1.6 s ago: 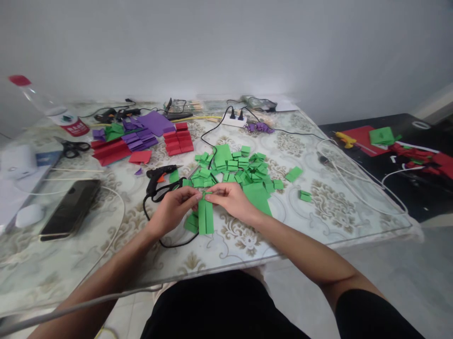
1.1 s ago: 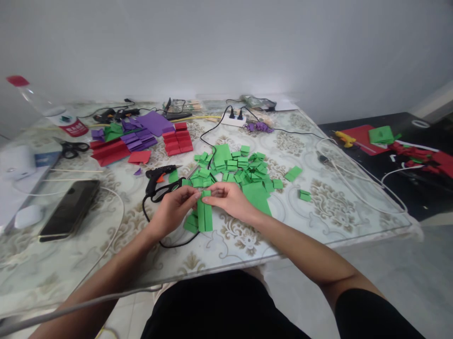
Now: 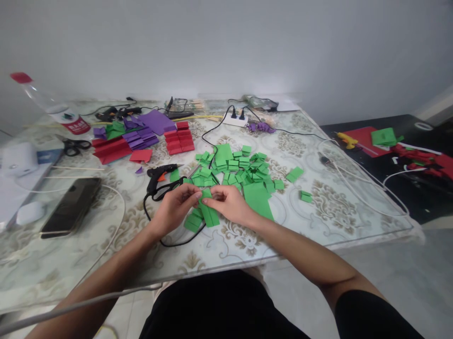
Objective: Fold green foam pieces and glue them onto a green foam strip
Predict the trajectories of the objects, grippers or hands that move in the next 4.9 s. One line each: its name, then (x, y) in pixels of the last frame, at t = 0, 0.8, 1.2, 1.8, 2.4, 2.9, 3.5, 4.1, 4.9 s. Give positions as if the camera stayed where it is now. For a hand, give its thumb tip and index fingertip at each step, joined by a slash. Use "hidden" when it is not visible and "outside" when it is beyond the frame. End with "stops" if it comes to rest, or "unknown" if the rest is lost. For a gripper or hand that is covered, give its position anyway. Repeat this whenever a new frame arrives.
right hand: (199, 201)/(216, 202) (200, 199)/(215, 203) (201, 197)/(219, 201) (199, 200)/(205, 196) (204, 197)/(204, 195) (203, 198)/(201, 196) stops

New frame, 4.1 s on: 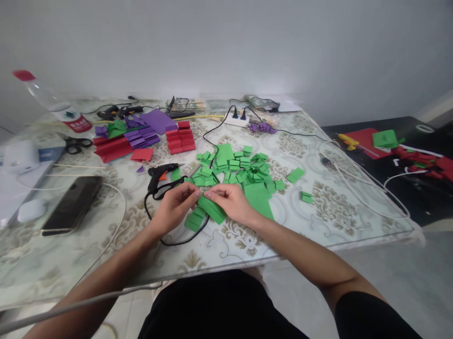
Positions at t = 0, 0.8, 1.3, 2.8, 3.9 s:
right hand: (203, 194)/(203, 197) (202, 197)/(204, 199) (207, 195)/(207, 198) (204, 196)/(205, 199) (204, 196)/(201, 186)

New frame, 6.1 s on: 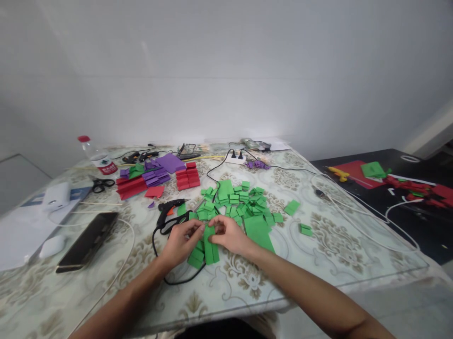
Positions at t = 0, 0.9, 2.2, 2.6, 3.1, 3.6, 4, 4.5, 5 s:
long folded green strip: (210, 246) (210, 243) (214, 241) (213, 238) (212, 235) (213, 232) (213, 233) (214, 232) (211, 237)
left hand: (204, 226)/(205, 232) (205, 228)/(206, 226) (110, 227)/(88, 241) (174, 216)/(174, 218) (210, 229)/(210, 224) (191, 219)/(192, 219) (88, 245)/(77, 249) (132, 207)/(127, 202) (207, 223)/(211, 217)
right hand: (210, 239)/(209, 227) (209, 238)/(209, 222) (213, 231)/(212, 219) (214, 228)/(212, 217) (214, 222)/(215, 215) (216, 219)/(217, 213) (215, 220)/(216, 214) stops

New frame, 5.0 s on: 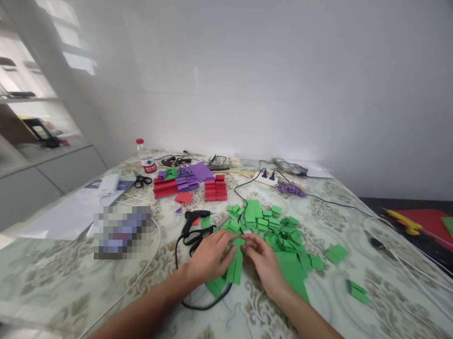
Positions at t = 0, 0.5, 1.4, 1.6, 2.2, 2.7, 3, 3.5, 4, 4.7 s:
left hand: (234, 245)/(239, 239) (229, 242)/(235, 237) (229, 245)/(236, 244) (230, 245)/(235, 243) (231, 245)/(231, 245) (230, 245)/(231, 246) (229, 245)/(232, 245) (233, 247)/(234, 247) (233, 250)/(233, 253) (235, 249)/(234, 251)
right hand: (241, 244)/(242, 237) (241, 242)/(242, 237) (241, 242)/(242, 238) (241, 241)/(242, 239) (241, 241)/(245, 239) (236, 247)/(242, 241) (233, 253)/(243, 242) (235, 252)/(247, 242) (235, 256)/(245, 242) (244, 249)/(240, 235)

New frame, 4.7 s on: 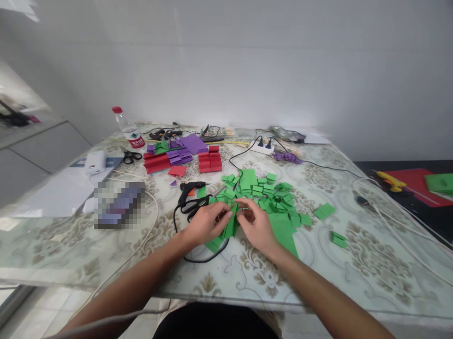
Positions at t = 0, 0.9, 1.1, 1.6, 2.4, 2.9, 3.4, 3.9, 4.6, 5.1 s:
long folded green strip: (231, 222) (235, 224) (239, 225) (239, 226) (235, 213) (234, 209) (237, 211) (238, 212) (241, 214) (246, 224)
left hand: (229, 214)/(229, 216) (235, 216)/(232, 209) (236, 217)/(232, 209) (233, 213)/(232, 208) (226, 207)/(228, 201) (224, 208)/(227, 201) (225, 211)/(227, 205) (225, 210)/(229, 205) (227, 209)/(232, 208) (223, 213)/(238, 211)
right hand: (238, 214)/(234, 202) (241, 211)/(236, 207) (240, 212)/(241, 210) (239, 211)/(234, 211) (229, 217)/(233, 215) (231, 216)/(238, 215) (231, 218)/(237, 212) (230, 218)/(236, 211) (232, 216)/(234, 209) (245, 206)/(235, 211)

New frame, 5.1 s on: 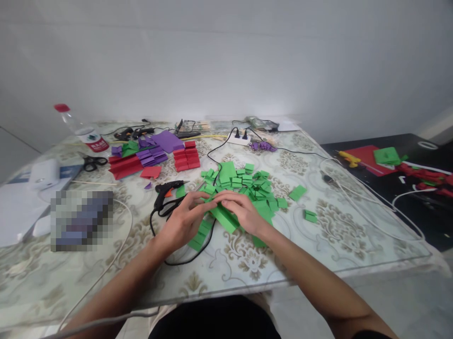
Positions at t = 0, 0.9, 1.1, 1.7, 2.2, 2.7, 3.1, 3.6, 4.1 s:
long folded green strip: (224, 218) (217, 226) (217, 229) (220, 223) (225, 225) (227, 225) (217, 235) (218, 236) (219, 228)
left hand: (201, 210)/(216, 206) (209, 222)/(203, 217) (204, 224)/(203, 224) (208, 228)/(212, 228) (211, 236)/(211, 229) (208, 227)/(208, 224) (209, 228)/(206, 221) (211, 236)/(206, 230) (207, 226)/(203, 226)
right hand: (221, 201)/(213, 207) (214, 224)/(216, 215) (217, 226)/(214, 219) (216, 227)/(211, 213) (216, 227)/(213, 215) (217, 230)/(215, 215) (216, 228)/(219, 214) (216, 229)/(210, 220) (218, 221)/(209, 215)

